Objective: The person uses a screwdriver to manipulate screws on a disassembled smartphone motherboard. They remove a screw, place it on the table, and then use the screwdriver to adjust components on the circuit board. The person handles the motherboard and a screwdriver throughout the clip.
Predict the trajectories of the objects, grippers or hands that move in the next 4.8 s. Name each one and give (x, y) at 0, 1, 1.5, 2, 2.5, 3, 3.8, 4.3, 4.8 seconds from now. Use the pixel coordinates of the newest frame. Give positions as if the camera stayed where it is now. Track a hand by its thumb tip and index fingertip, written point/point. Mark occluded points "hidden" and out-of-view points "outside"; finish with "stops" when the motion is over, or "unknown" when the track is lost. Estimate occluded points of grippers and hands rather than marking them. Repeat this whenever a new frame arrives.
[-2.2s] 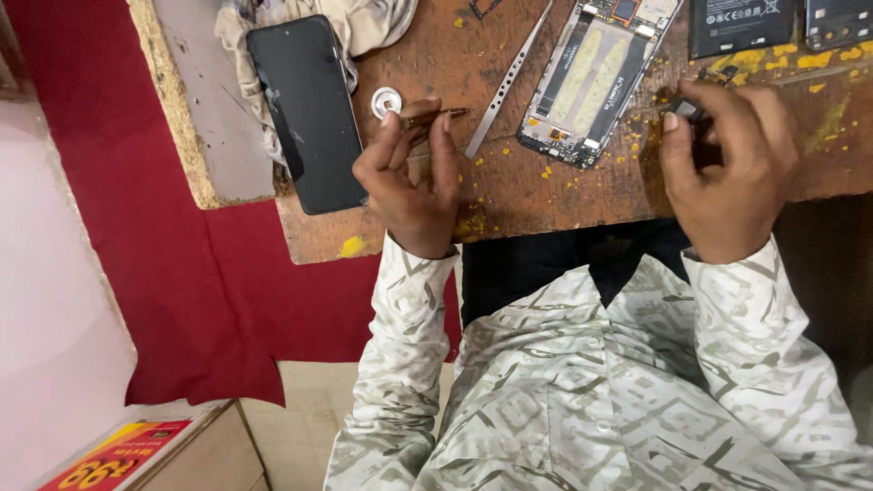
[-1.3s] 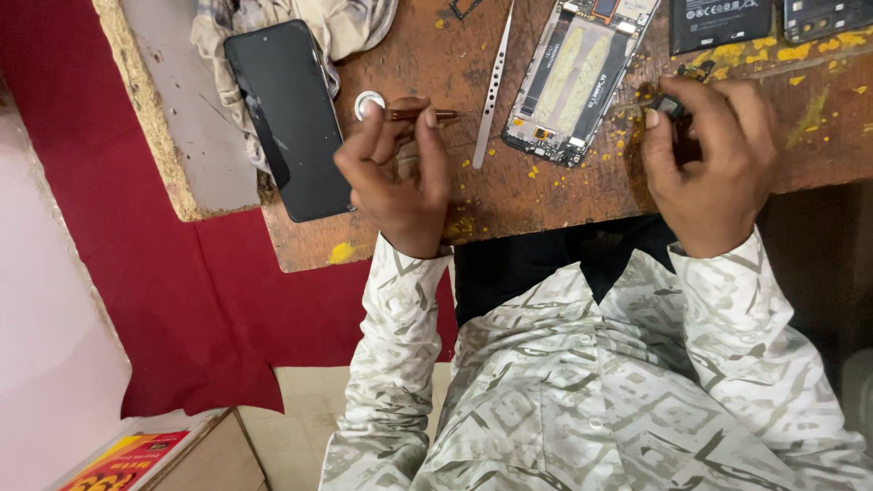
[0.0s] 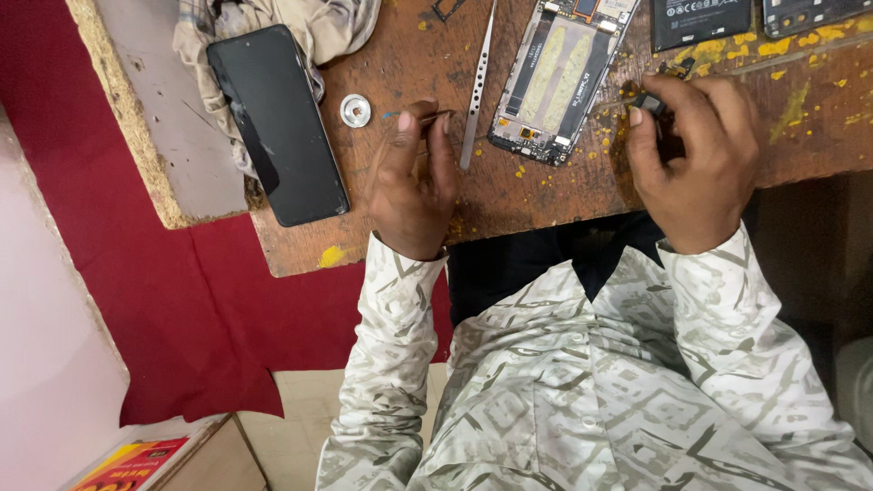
copper precision screwdriver: (427, 120) (405, 116) (407, 121) (500, 138) (513, 139) (518, 139) stops
opened smartphone with exposed motherboard: (559, 74) (559, 74) (559, 74) (585, 57) (580, 57) stops
small black speaker module: (655, 95) (665, 76) (667, 63) stops
left hand: (442, 124)/(406, 114) (418, 120)/(370, 112) (415, 123)/(362, 111) (514, 154)/(464, 125) (532, 154)/(491, 130) stops
right hand: (648, 122)/(655, 97) (669, 109)/(664, 90) (633, 127)/(651, 107) (567, 176)/(597, 103) (573, 174)/(592, 110) stops

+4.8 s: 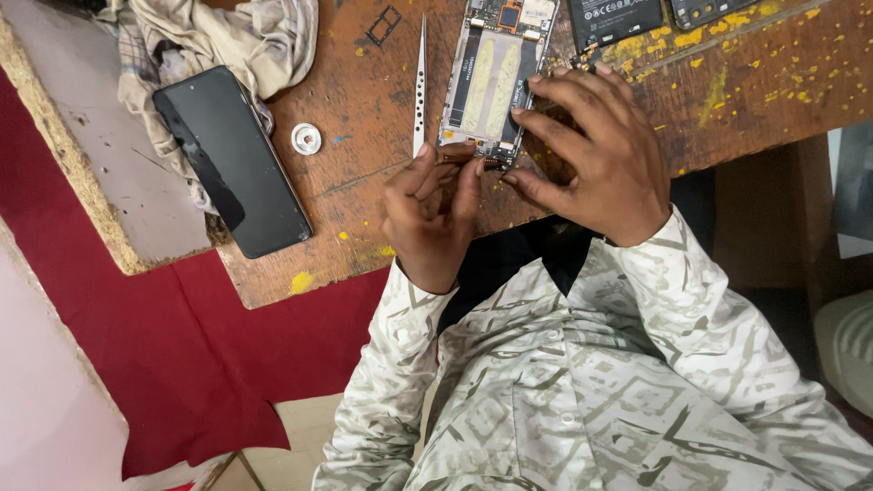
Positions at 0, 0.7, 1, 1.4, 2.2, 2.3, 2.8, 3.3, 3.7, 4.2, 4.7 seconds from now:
copper precision screwdriver: (454, 158) (468, 165) (466, 167) (470, 168) (481, 168) (482, 168) (486, 169) (488, 171) (491, 152) (499, 148) (511, 145)
left hand: (474, 169)/(428, 148) (489, 172)/(443, 157) (488, 173)/(440, 159) (490, 172)/(444, 158) (499, 171)/(460, 160) (499, 174)/(463, 162) (503, 173)/(469, 163) (506, 174)/(473, 165) (505, 158)/(476, 141) (505, 158)/(487, 136) (508, 159)/(497, 139)

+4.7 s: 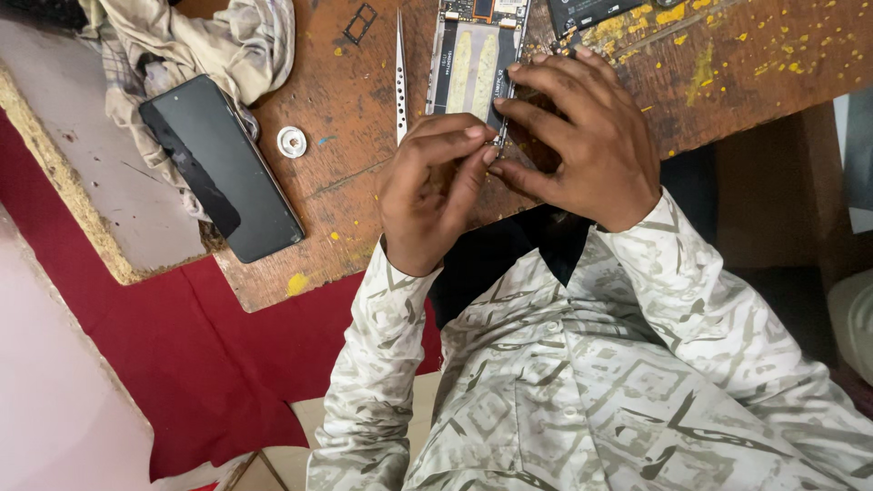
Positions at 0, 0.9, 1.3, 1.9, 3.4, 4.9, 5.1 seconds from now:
opened smartphone with exposed motherboard: (476, 64) (478, 64) (476, 63) (476, 63) (477, 64) (458, 76) (457, 69)
left hand: (487, 155)/(471, 136) (493, 149)/(484, 121) (484, 150)/(470, 127) (491, 152)/(478, 124) (491, 152)/(458, 131) (498, 164)/(461, 142) (484, 162)/(457, 143)
right hand: (495, 166)/(505, 106) (499, 170)/(505, 107) (499, 172)/(504, 109) (497, 168)/(505, 106) (496, 169)/(503, 109) (502, 172)/(505, 92) (504, 172)/(508, 82)

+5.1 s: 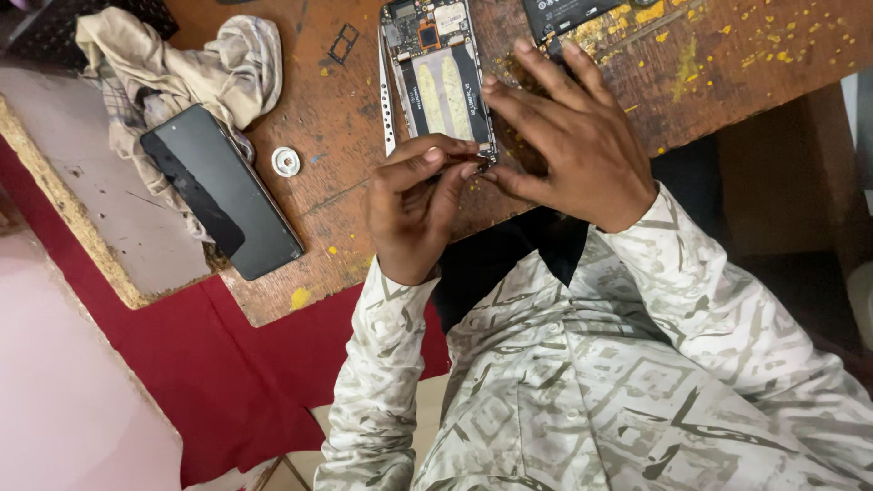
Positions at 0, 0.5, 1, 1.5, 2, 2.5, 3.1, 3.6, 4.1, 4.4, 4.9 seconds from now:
copper precision screwdriver: (457, 158) (471, 158) (475, 144) (454, 145) (475, 153) (463, 152) hidden hidden hidden hidden hidden
opened smartphone with exposed motherboard: (436, 82) (438, 84) (439, 79) (439, 85) (435, 82) (440, 81) (447, 72) stops
left hand: (466, 172)/(434, 156) (480, 168)/(450, 157) (483, 154)/(457, 140) (469, 149)/(438, 150) (484, 155)/(482, 122) (468, 155)/(453, 158) (490, 167)/(473, 164) (485, 163)/(482, 157) (481, 158)/(461, 164) (483, 172)/(477, 168) (485, 157)/(461, 162)
right hand: (491, 178)/(487, 91) (490, 176)/(489, 95) (490, 175)/(491, 91) (488, 178)/(489, 90) (490, 175)/(489, 88) (492, 176)/(493, 100) (499, 167)/(500, 98) (512, 162)/(503, 97) (510, 159)/(507, 95) (514, 154)/(504, 94) (501, 160)/(497, 98)

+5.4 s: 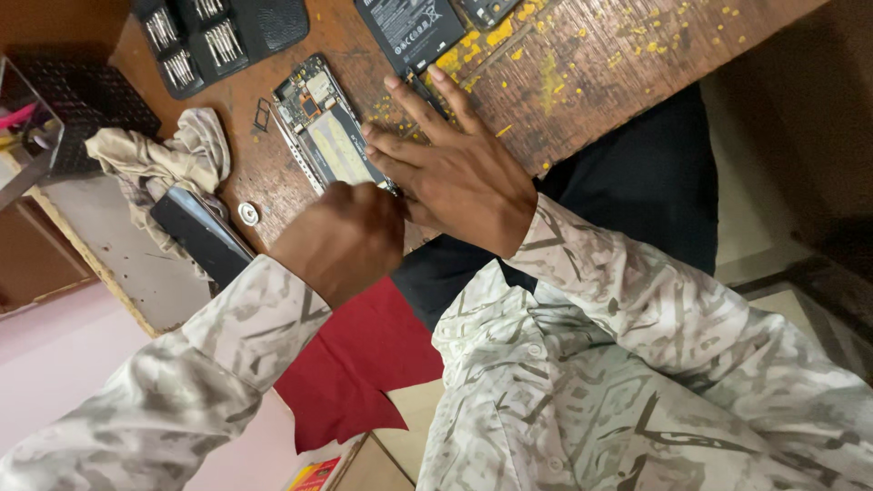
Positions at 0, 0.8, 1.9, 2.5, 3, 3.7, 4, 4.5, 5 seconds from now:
copper precision screwdriver: hidden hidden (270, 289) (260, 272) (335, 228) (358, 205) (362, 209) (370, 200) (373, 183)
opened smartphone with exposed motherboard: (334, 135) (332, 139) (348, 154) (348, 154) (350, 145) (354, 136) stops
left hand: (369, 225)/(356, 220) (372, 234)/(366, 216) (268, 288)/(300, 266) (255, 278)/(293, 255) (372, 232)/(306, 201) (397, 211)/(327, 191) (394, 216)/(332, 200) (399, 207)/(342, 184) (397, 195)/(355, 170)
right hand: (396, 200)/(374, 150) (396, 201)/(372, 153) (441, 208)/(428, 193) (440, 211)/(427, 196) (424, 203)/(426, 176) (418, 201)/(422, 171) (414, 200)/(415, 168) (418, 200)/(418, 169) (410, 191)/(418, 163)

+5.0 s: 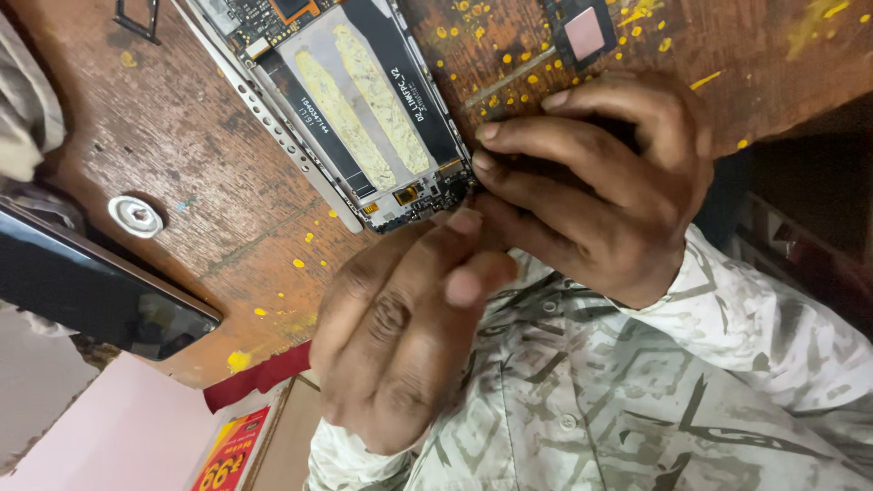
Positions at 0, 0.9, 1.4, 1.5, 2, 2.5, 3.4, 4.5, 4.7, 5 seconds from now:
copper precision screwdriver: (468, 245) hidden hidden hidden hidden (449, 236) (446, 225) hidden hidden hidden
opened smartphone with exposed motherboard: (352, 90) (356, 98) (361, 96) (353, 90) (361, 92) (363, 118) (351, 129) (299, 134) (275, 139) (242, 123)
left hand: (496, 249)/(459, 247) (447, 273)/(423, 279) (473, 241)/(446, 245) (453, 232)/(433, 232) (459, 262)/(436, 250) (440, 268)/(440, 236) (437, 257)/(435, 226) (479, 274)/(425, 262) (488, 258)/(431, 185) (459, 221)/(440, 198)
right hand: (471, 207)/(488, 154) (503, 207)/(509, 184) (506, 212)/(515, 191) (506, 208)/(515, 191) (492, 214)/(505, 184) (492, 200)/(498, 176) (488, 204)/(488, 171) (488, 226)/(482, 205) (486, 234)/(488, 218) (480, 226)/(490, 209)

